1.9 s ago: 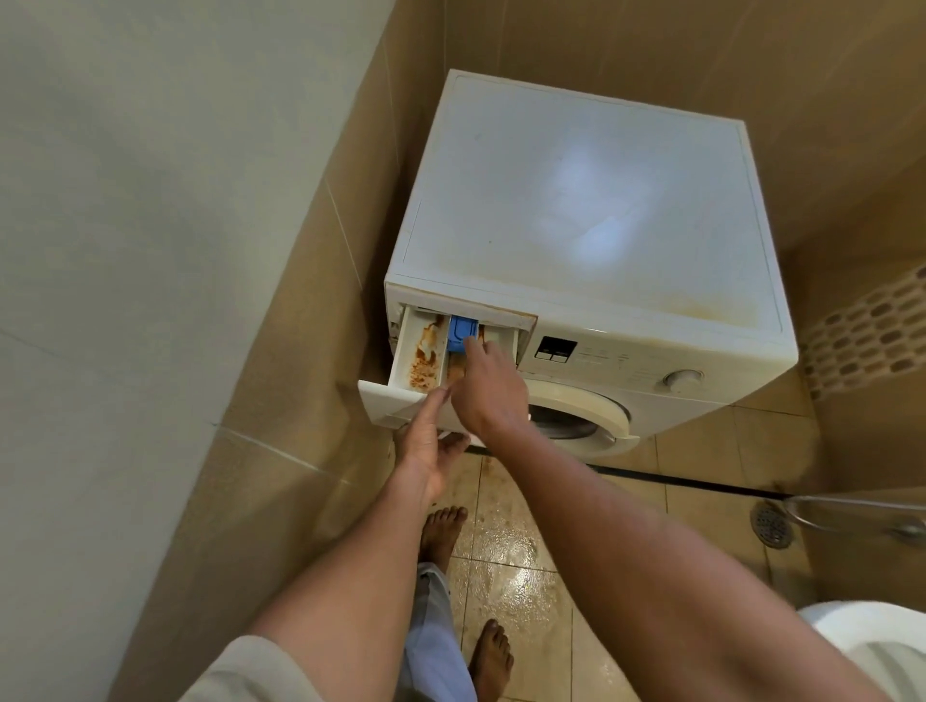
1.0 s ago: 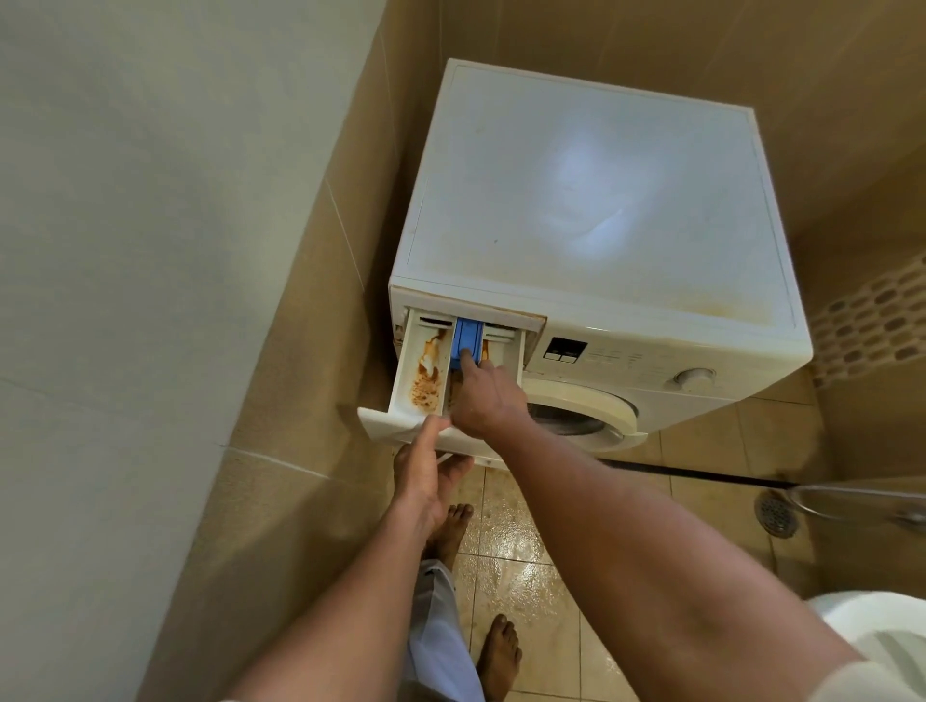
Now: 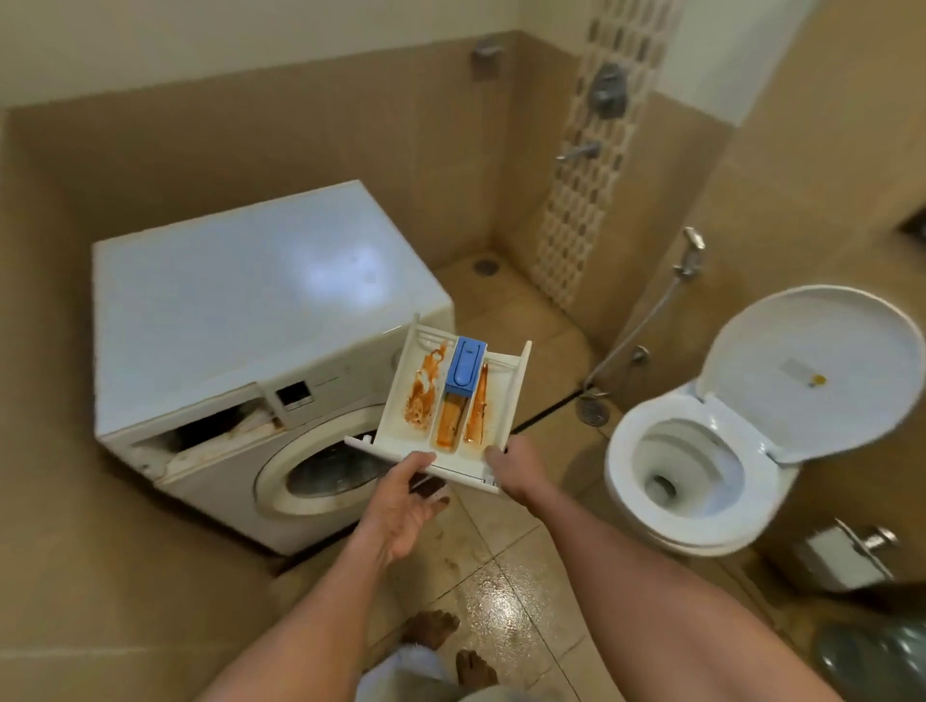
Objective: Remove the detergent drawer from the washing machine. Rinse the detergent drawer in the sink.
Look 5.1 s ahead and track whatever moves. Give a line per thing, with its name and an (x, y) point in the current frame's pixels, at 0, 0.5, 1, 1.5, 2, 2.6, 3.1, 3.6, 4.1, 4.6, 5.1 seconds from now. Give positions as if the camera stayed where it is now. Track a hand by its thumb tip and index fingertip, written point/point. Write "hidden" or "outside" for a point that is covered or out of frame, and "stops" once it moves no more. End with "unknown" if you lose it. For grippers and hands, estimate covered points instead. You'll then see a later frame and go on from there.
white detergent drawer with blue insert: (451, 408) (654, 447) outside outside outside outside outside outside outside outside outside
left hand: (443, 459)/(441, 453) (598, 449)/(594, 440) (823, 606)/(824, 603) outside outside outside outside outside outside outside outside
right hand: (491, 450)/(488, 463) (687, 510)/(678, 514) outside outside outside outside outside outside outside outside outside

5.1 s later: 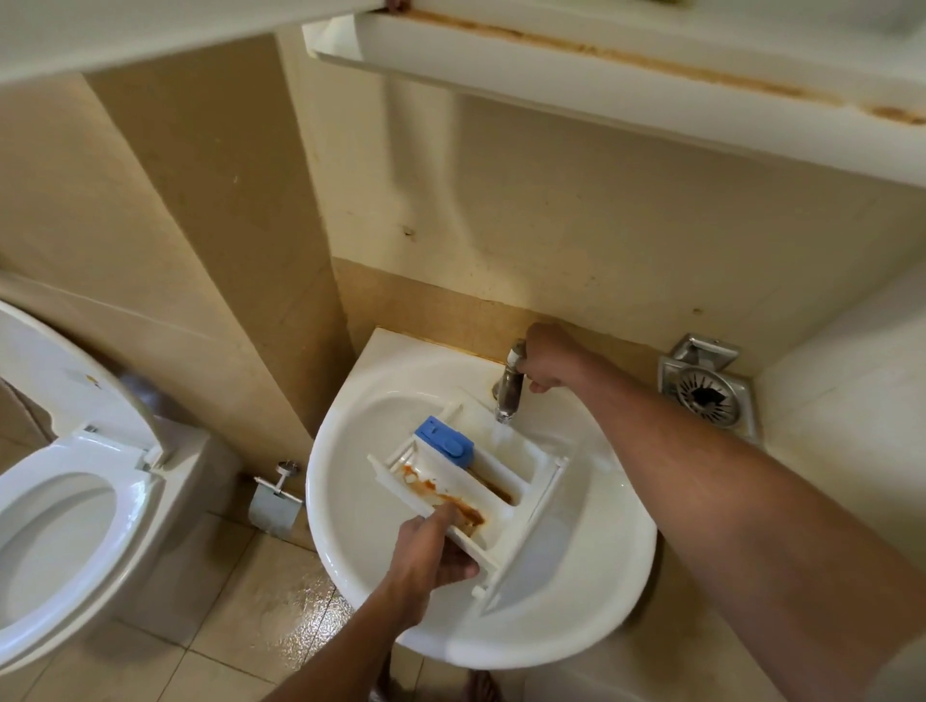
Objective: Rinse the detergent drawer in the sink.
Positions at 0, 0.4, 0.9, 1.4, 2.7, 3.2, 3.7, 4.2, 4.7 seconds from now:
white detergent drawer with blue insert: (475, 486) (492, 489) (488, 503) (492, 514) (495, 484) (490, 523) (511, 525) (500, 491) (485, 515)
left hand: (459, 520)/(465, 527) (443, 508)/(455, 516) (453, 483)/(443, 480) (474, 454)/(466, 453) (454, 397)/(454, 411) (436, 453)/(437, 455) (440, 470)/(442, 473) (430, 486)/(437, 478) (428, 474)/(440, 485)
right hand: (528, 364)/(531, 364) (531, 444)/(550, 453) (530, 521)/(516, 503) (506, 559)/(509, 533) (523, 521)/(529, 500) (538, 514)/(570, 519) (539, 464)/(544, 493) (524, 481)/(547, 486) (549, 507)/(531, 486)

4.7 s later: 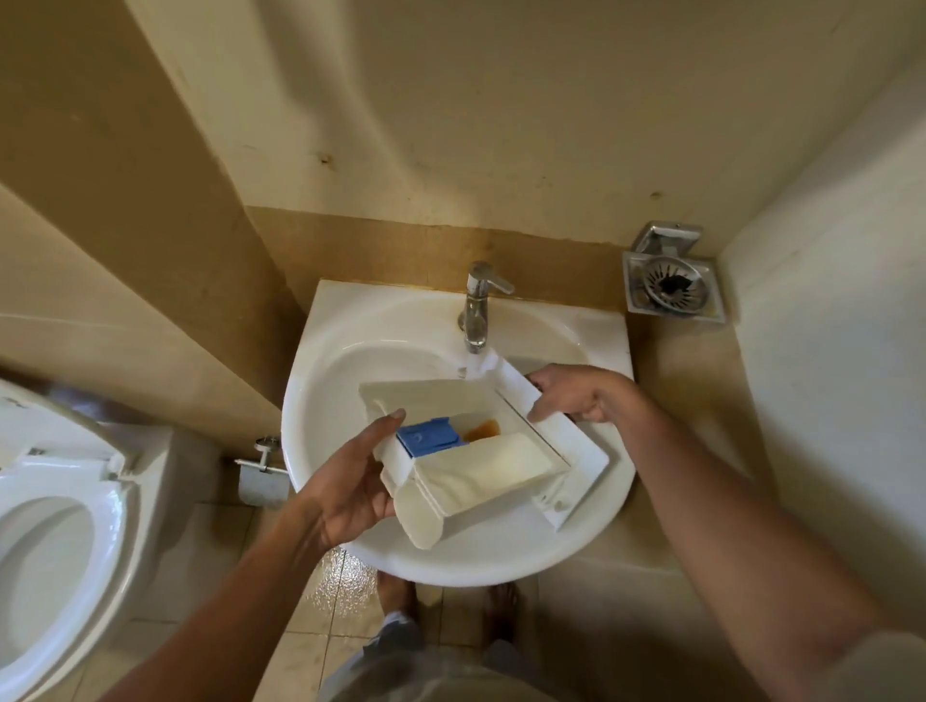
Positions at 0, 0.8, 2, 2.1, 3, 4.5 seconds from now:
white detergent drawer with blue insert: (475, 449) (478, 412) (456, 464) (458, 469) (535, 420) (533, 425)
left hand: (409, 423)/(423, 430) (463, 430)/(461, 417) (411, 466)/(411, 469) (409, 474)/(406, 479) (464, 391)/(478, 414) (493, 418)/(464, 420)
right hand: (536, 426)/(514, 411) (487, 347)/(490, 344) (554, 416)/(556, 433) (554, 427)/(566, 442) (527, 406)/(578, 339) (529, 424)/(602, 389)

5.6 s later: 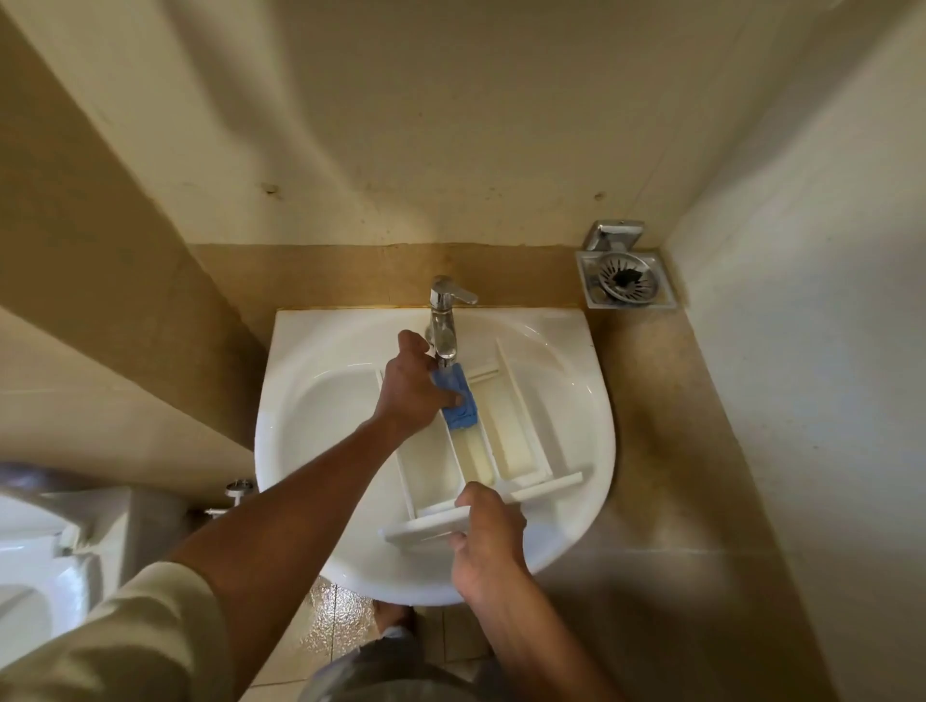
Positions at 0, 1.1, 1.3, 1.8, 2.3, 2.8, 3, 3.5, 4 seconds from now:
left hand: (464, 404)/(426, 355) (461, 402)/(429, 349) (455, 400)/(431, 349) (454, 404)/(431, 356) (457, 400)/(432, 359) (448, 402)/(429, 360) (450, 401)/(430, 360) (453, 404)/(430, 362) (444, 402)/(417, 369)
right hand: (455, 494)/(481, 485) (456, 512)/(470, 492) (455, 511)/(467, 492) (456, 513)/(464, 494) (457, 515)/(465, 494) (456, 514)/(463, 496) (457, 513)/(464, 495) (456, 513)/(465, 494) (486, 509)/(485, 500)

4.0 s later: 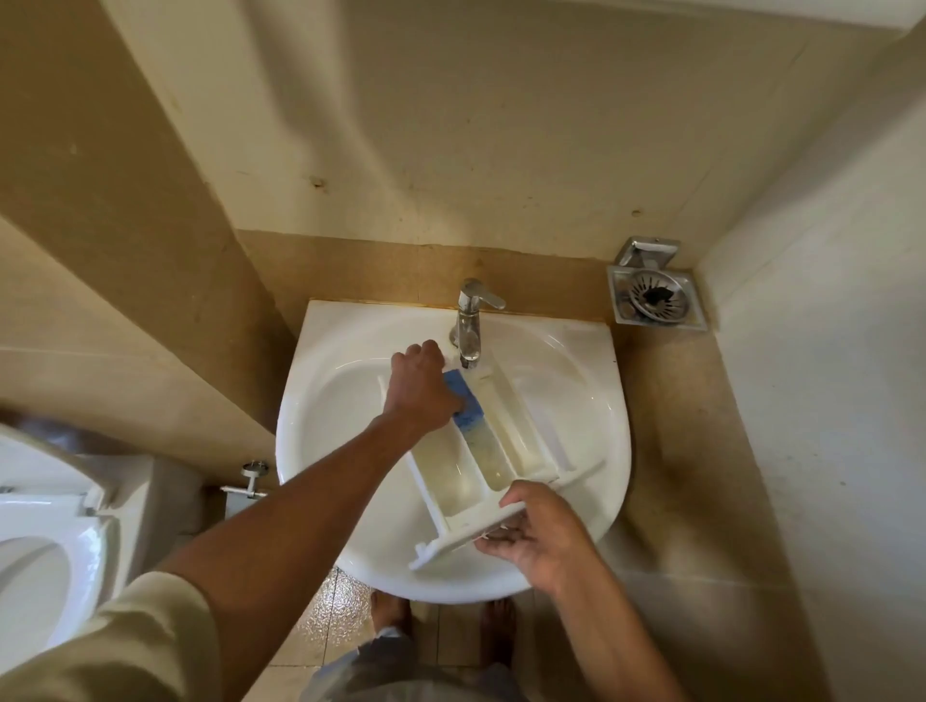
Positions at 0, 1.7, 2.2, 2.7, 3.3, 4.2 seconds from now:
white detergent drawer with blue insert: (483, 452) (505, 402) (470, 378) (484, 439) (441, 472) (395, 467)
left hand: (464, 403)/(440, 368) (447, 448)/(466, 434) unknown
right hand: (497, 513)/(496, 503) (441, 422)/(523, 335) (421, 433)/(510, 315) (513, 419)/(553, 366) (485, 402)/(490, 413) (446, 371)/(447, 372)

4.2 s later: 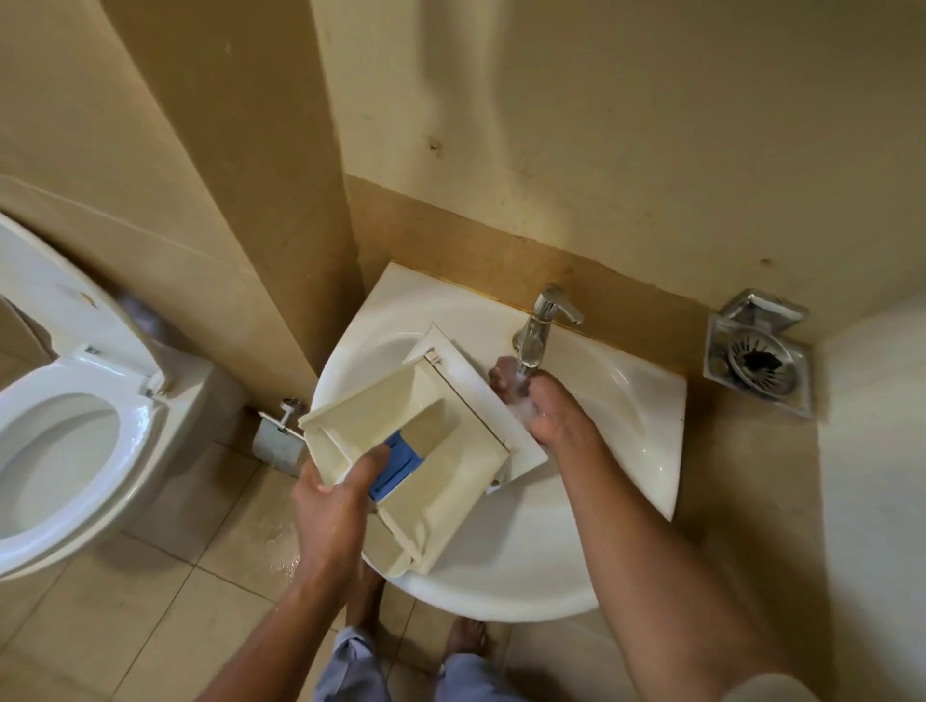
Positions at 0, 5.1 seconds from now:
white detergent drawer with blue insert: (420, 446) (517, 452)
left hand: (383, 452)/(358, 436) (470, 375)/(467, 403)
right hand: (499, 370)/(499, 371) (508, 406)/(517, 418)

